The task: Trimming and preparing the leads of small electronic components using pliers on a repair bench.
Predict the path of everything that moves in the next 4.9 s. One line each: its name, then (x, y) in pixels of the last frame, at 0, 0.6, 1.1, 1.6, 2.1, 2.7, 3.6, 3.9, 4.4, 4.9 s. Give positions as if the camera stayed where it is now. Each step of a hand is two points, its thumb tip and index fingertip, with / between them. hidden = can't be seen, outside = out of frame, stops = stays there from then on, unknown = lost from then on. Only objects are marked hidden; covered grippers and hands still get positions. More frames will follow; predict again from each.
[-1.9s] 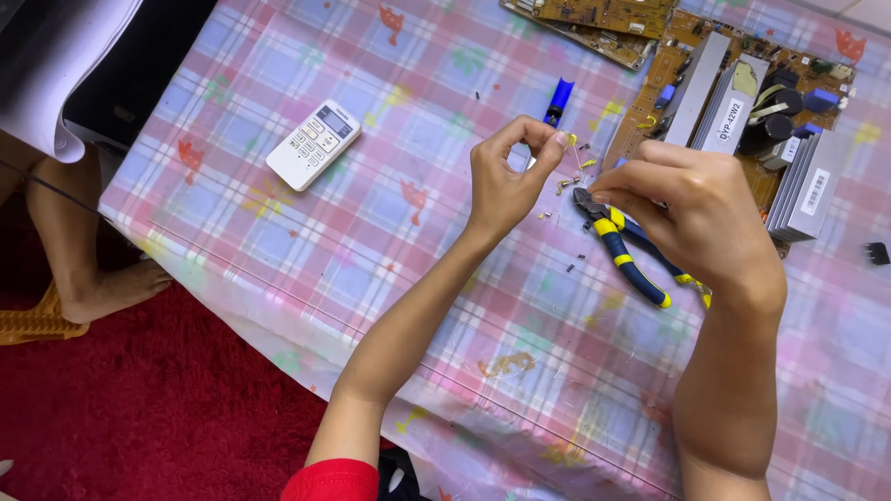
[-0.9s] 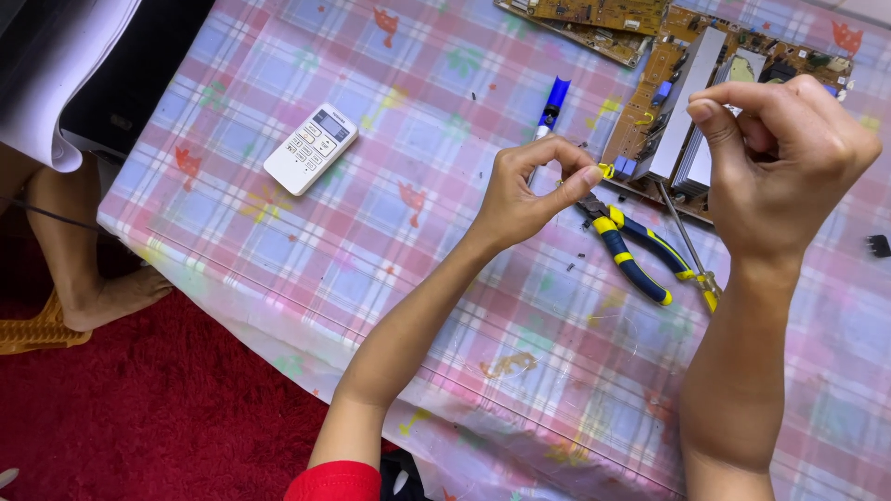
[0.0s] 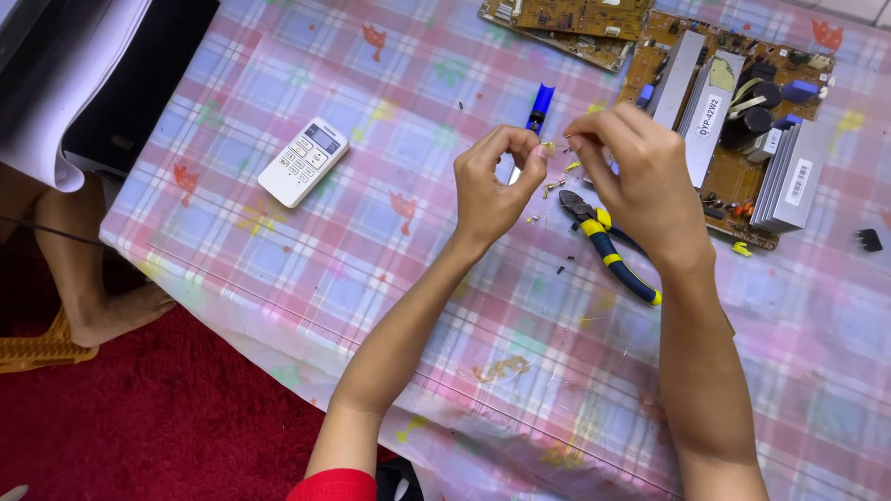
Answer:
small wire coil component with yellow wrap: (547, 146) (541, 160) (550, 172) (562, 151) (556, 147) (556, 149) (555, 149) (552, 153) (557, 151) (560, 148)
left hand: (544, 150)/(539, 163) (536, 151)/(532, 177) (545, 160)/(540, 182) (552, 152)/(558, 167) (548, 147)/(550, 156) (547, 149)/(550, 161) (552, 150)/(546, 169) (543, 149)/(537, 174) (547, 152)/(549, 167) (549, 150)/(552, 158)
right hand: (572, 136)/(570, 137) (549, 163)/(559, 166) (567, 167)/(568, 169) (582, 130)/(587, 126) (568, 140)/(572, 139) (559, 148)/(567, 144) (575, 133)/(570, 146) (569, 134)/(566, 151) (614, 112)/(609, 114) (563, 149)/(563, 141)

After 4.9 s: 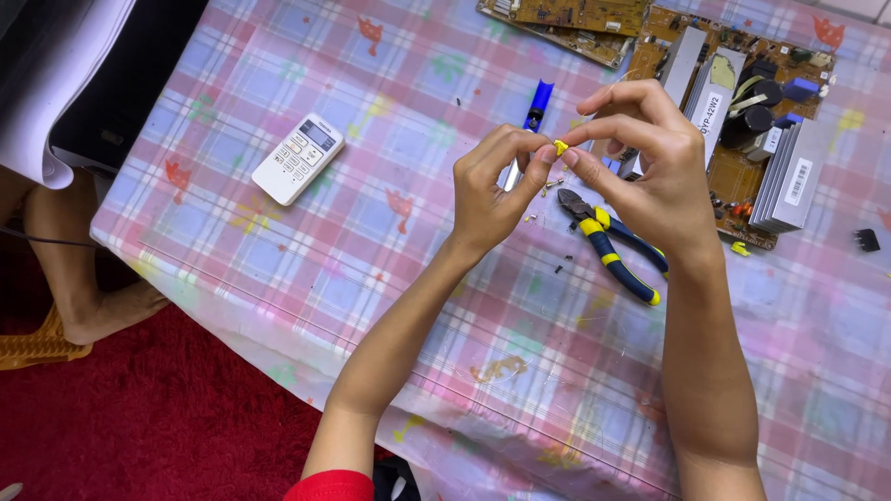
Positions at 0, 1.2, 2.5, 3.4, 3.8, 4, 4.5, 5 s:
small wire coil component with yellow wrap: (560, 146) (550, 141) (561, 143) (531, 151) (563, 147) (550, 137) (566, 150) (572, 153)
small scrap of yellow tape: hidden hidden hidden (599, 125) (563, 145) hidden hidden hidden
left hand: (549, 149)/(552, 157) (547, 147)/(541, 160) (554, 148)/(553, 148) (531, 157)/(532, 164) (561, 151)/(562, 139) (548, 140)/(546, 133) (563, 152)/(556, 152) (562, 162)/(575, 143)
right hand: (563, 147)/(563, 139) (574, 130)/(576, 124) (569, 136)/(568, 140) (615, 117)/(613, 121) (575, 137)/(575, 136) (571, 139)/(575, 129) (579, 137)/(578, 140) (576, 141)/(576, 126)

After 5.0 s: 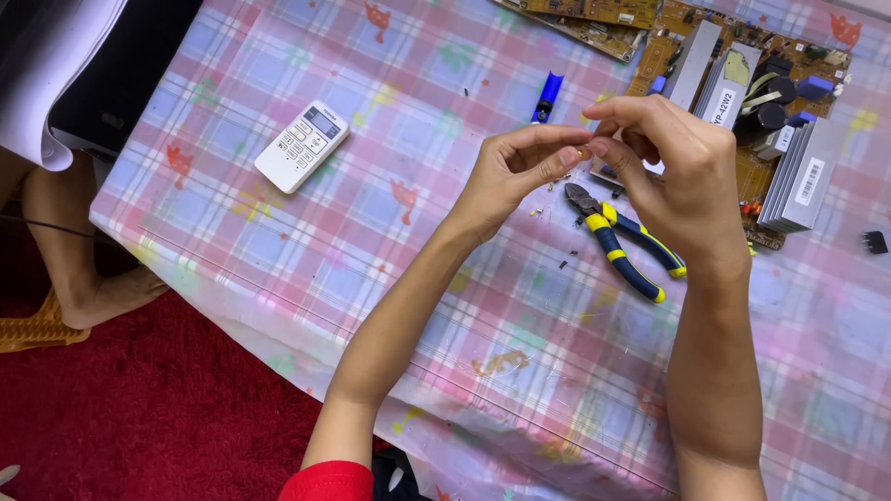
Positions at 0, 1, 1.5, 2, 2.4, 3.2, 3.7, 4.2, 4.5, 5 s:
small wire coil component with yellow wrap: (585, 147) (589, 164) hidden hidden hidden hidden (599, 189) (600, 175) (597, 171) (638, 90)
left hand: (574, 156)/(588, 137) (587, 169)/(587, 151) (571, 150)/(570, 136) (525, 127)/(534, 119) (569, 147)/(570, 127) (573, 147)/(575, 140) (600, 199)/(600, 191) (603, 172)/(607, 160) (589, 172)/(601, 165) (631, 103)/(628, 94)
right hand: (590, 135)/(591, 119) (613, 157)/(626, 163) (752, 77)/(762, 98) (789, 77)/(775, 74) (641, 168)/(627, 153) (615, 184)/(612, 182) (613, 178)/(611, 178) (596, 187)/(593, 189) (595, 187)/(592, 184) (660, 75)/(660, 84)

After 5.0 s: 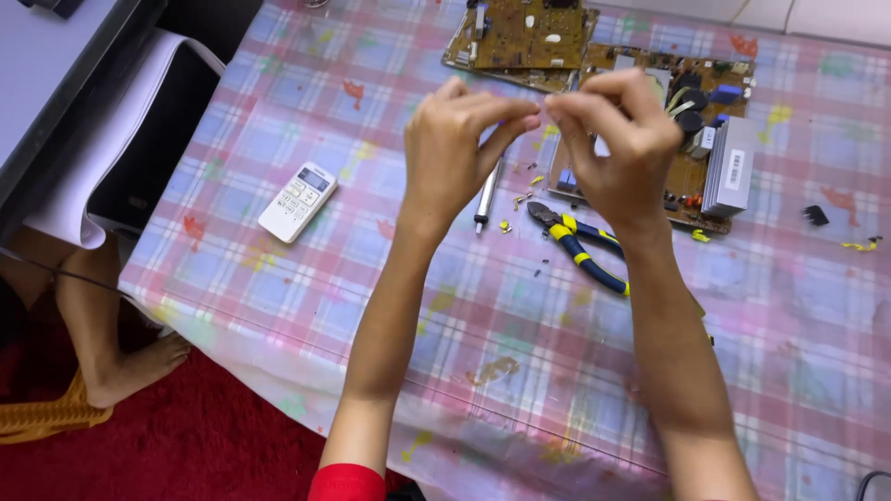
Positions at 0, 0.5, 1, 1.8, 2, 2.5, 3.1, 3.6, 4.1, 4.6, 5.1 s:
small wire coil component with yellow wrap: (540, 111) (599, 95) (602, 59) (615, 115) (616, 121) (606, 101) (597, 93) (531, 65) (590, 97) (534, 96) (571, 101)
left hand: (538, 121)/(536, 116) (592, 95)/(602, 104) (597, 62)/(606, 42) (610, 117)/(615, 121) (613, 117)/(620, 122) (601, 95)/(604, 111) (594, 93)/(591, 109) (526, 60)/(535, 78) (584, 97)/(584, 105) (525, 94)/(532, 106) (566, 99)/(566, 112)
right hand: (552, 98)/(554, 105) (613, 60)/(615, 66) (600, 71)/(605, 73) (637, 77)/(638, 85) (641, 70)/(646, 82) (638, 74)/(637, 91) (605, 79)/(603, 90) (674, 76)/(679, 76) (617, 86)/(609, 54) (619, 47)/(621, 67) (740, 2)/(734, 26)

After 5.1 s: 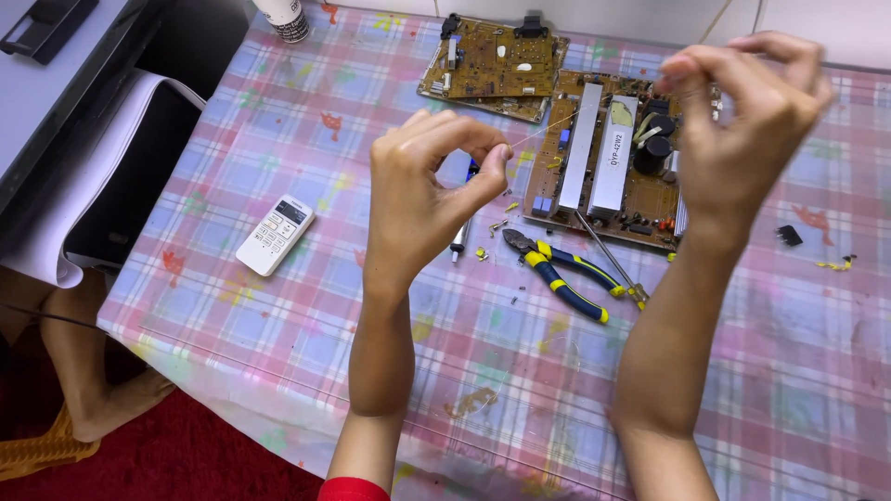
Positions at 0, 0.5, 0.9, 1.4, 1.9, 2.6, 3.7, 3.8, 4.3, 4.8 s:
small wire coil component with yellow wrap: (507, 149) (512, 130) (509, 142) (470, 127) (522, 140) (530, 127) (541, 160) (541, 158) (539, 142) (525, 145)
left hand: (502, 147)/(503, 160) (508, 137)/(506, 147) (502, 146)/(505, 153) (467, 125)/(466, 141) (523, 144)/(521, 147) (524, 129)/(530, 130) (540, 162)/(537, 164) (539, 161)/(539, 164) (529, 150)/(546, 129) (526, 136)/(533, 91)
right hand: (671, 46)/(671, 66) (521, 122)/(524, 114) (508, 140)/(517, 140) (630, 150)/(623, 140) (529, 143)/(531, 137) (515, 137)/(534, 147) (565, 120)/(562, 127) (562, 117)/(562, 121) (537, 131)/(543, 128) (535, 140)/(539, 150)

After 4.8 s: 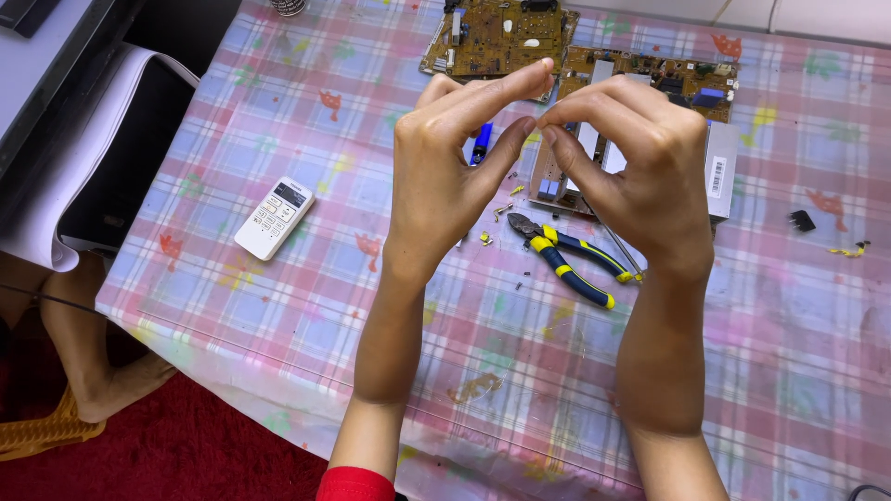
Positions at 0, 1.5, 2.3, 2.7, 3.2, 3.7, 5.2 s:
small wire coil component with yellow wrap: (537, 124) (560, 140) (555, 140) (566, 148) (544, 113) (521, 106) (539, 109)
left hand: (538, 114)/(548, 64) (561, 144)/(557, 143) (557, 136)/(541, 142) (562, 155)/(561, 162) (539, 121)/(546, 109) (510, 110)/(521, 109) (529, 117)/(539, 106)
right hand: (548, 119)/(552, 129) (586, 84)/(594, 105) (583, 97)/(598, 103) (573, 98)/(582, 114) (524, 113)/(541, 124) (569, 87)/(573, 58) (541, 119)/(532, 101)

